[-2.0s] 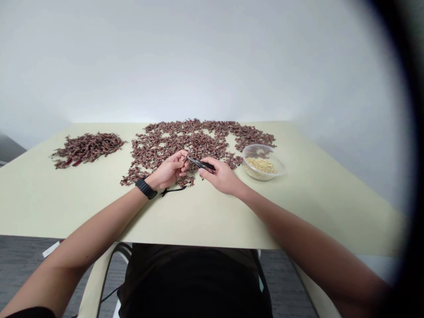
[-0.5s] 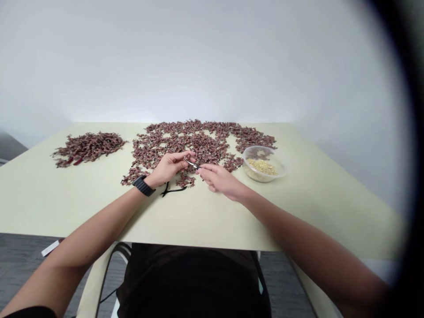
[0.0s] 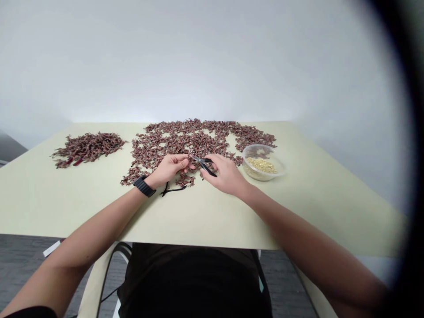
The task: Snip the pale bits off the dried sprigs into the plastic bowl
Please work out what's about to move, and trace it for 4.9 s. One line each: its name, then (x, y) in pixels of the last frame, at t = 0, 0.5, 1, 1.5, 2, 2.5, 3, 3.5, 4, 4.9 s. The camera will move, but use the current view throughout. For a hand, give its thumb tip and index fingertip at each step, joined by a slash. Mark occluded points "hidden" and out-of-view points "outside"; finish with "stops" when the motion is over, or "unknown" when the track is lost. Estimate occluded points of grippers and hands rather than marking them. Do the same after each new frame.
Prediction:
left hand: (191, 161)/(193, 167) (191, 161)/(194, 167) (192, 162)/(196, 159) (191, 160)/(193, 167) (192, 161)/(194, 168) (193, 160)/(194, 169) (191, 163)/(194, 166) (191, 161)/(194, 166) (192, 161)/(194, 169) (191, 163)/(194, 165)
right hand: (204, 171)/(204, 161) (204, 171)/(203, 161) (200, 170)/(200, 171) (203, 170)/(205, 165) (205, 171)/(203, 161) (205, 171)/(203, 161) (200, 168)/(201, 173) (202, 170)/(204, 164) (204, 172)/(203, 161) (200, 167)/(200, 174)

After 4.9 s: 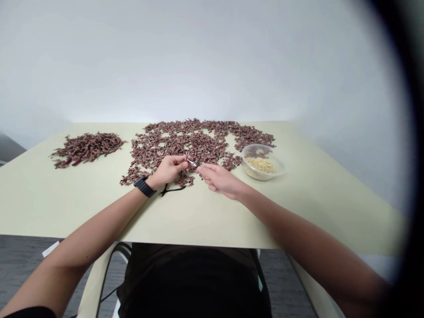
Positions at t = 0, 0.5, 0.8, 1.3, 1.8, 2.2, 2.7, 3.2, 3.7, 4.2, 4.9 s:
left hand: (191, 163)/(193, 165) (191, 161)/(194, 167) (191, 161)/(193, 169) (190, 163)/(193, 168) (192, 164)/(194, 164) (190, 161)/(193, 168) (189, 166)/(185, 173) (191, 164)/(189, 170) (191, 163)/(194, 164) (190, 162)/(191, 160) (188, 160)/(189, 156)
right hand: (199, 167)/(199, 174) (202, 171)/(203, 163) (203, 172)/(202, 161) (199, 170)/(199, 172) (202, 164)/(200, 175) (202, 172)/(202, 160) (202, 172)/(201, 161) (199, 172)/(199, 167) (197, 173)/(197, 169) (195, 170)/(195, 173) unknown

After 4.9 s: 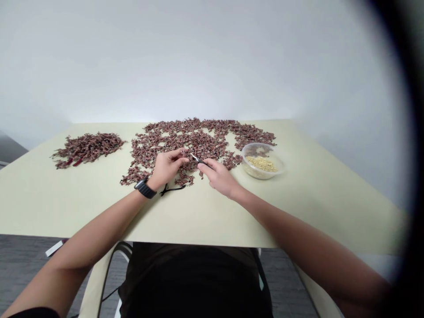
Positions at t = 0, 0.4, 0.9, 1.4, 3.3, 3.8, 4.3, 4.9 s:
black-handled snips: (200, 165) (202, 164) (201, 165) (200, 165) (195, 172) stops
left hand: (188, 159)/(189, 155) (192, 164)/(194, 169) (191, 163)/(194, 170) (193, 163)/(194, 166) unknown

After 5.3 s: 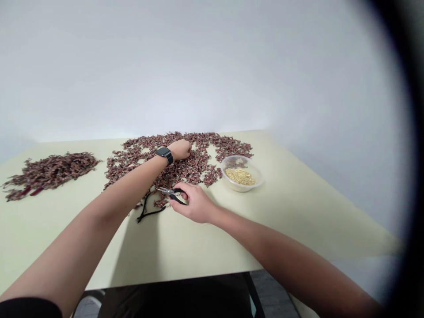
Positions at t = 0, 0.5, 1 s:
dried reddish sprig: hidden (191, 149) (181, 136)
left hand: (188, 154)/(189, 154) (188, 153)/(189, 154) (181, 138)/(180, 139)

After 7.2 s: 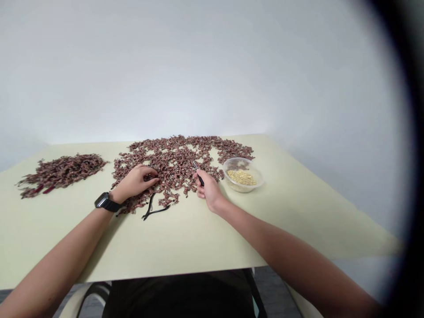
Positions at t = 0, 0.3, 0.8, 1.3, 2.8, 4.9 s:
black-handled snips: (199, 177) (195, 176) (199, 181) hidden (182, 185) (187, 179)
dried reddish sprig: hidden hidden hidden (230, 144) (168, 172) hidden
left hand: (160, 178)/(160, 175) (184, 150)/(187, 149) (226, 148)/(229, 148) (227, 150)/(229, 148) (167, 173)/(169, 175) unknown
right hand: (198, 170)/(196, 177) (195, 171)/(192, 178) (181, 186)/(185, 187) unknown

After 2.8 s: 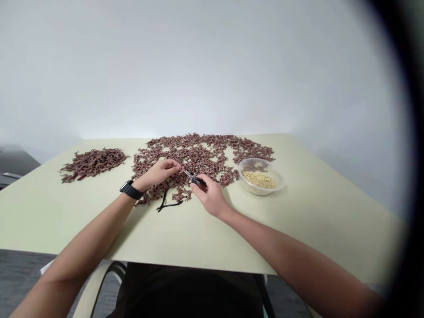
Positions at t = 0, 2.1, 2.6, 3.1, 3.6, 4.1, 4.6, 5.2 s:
black-handled snips: (196, 180) (201, 175) (205, 176) (204, 177) (196, 194) (198, 194) (202, 186) (202, 186)
right hand: (193, 184)/(195, 185) (200, 177)/(202, 180) (200, 177)/(202, 181) (199, 178)/(199, 182) (192, 199)/(196, 190) (191, 202)/(192, 186) (181, 209)/(181, 187) (247, 166)/(247, 169)

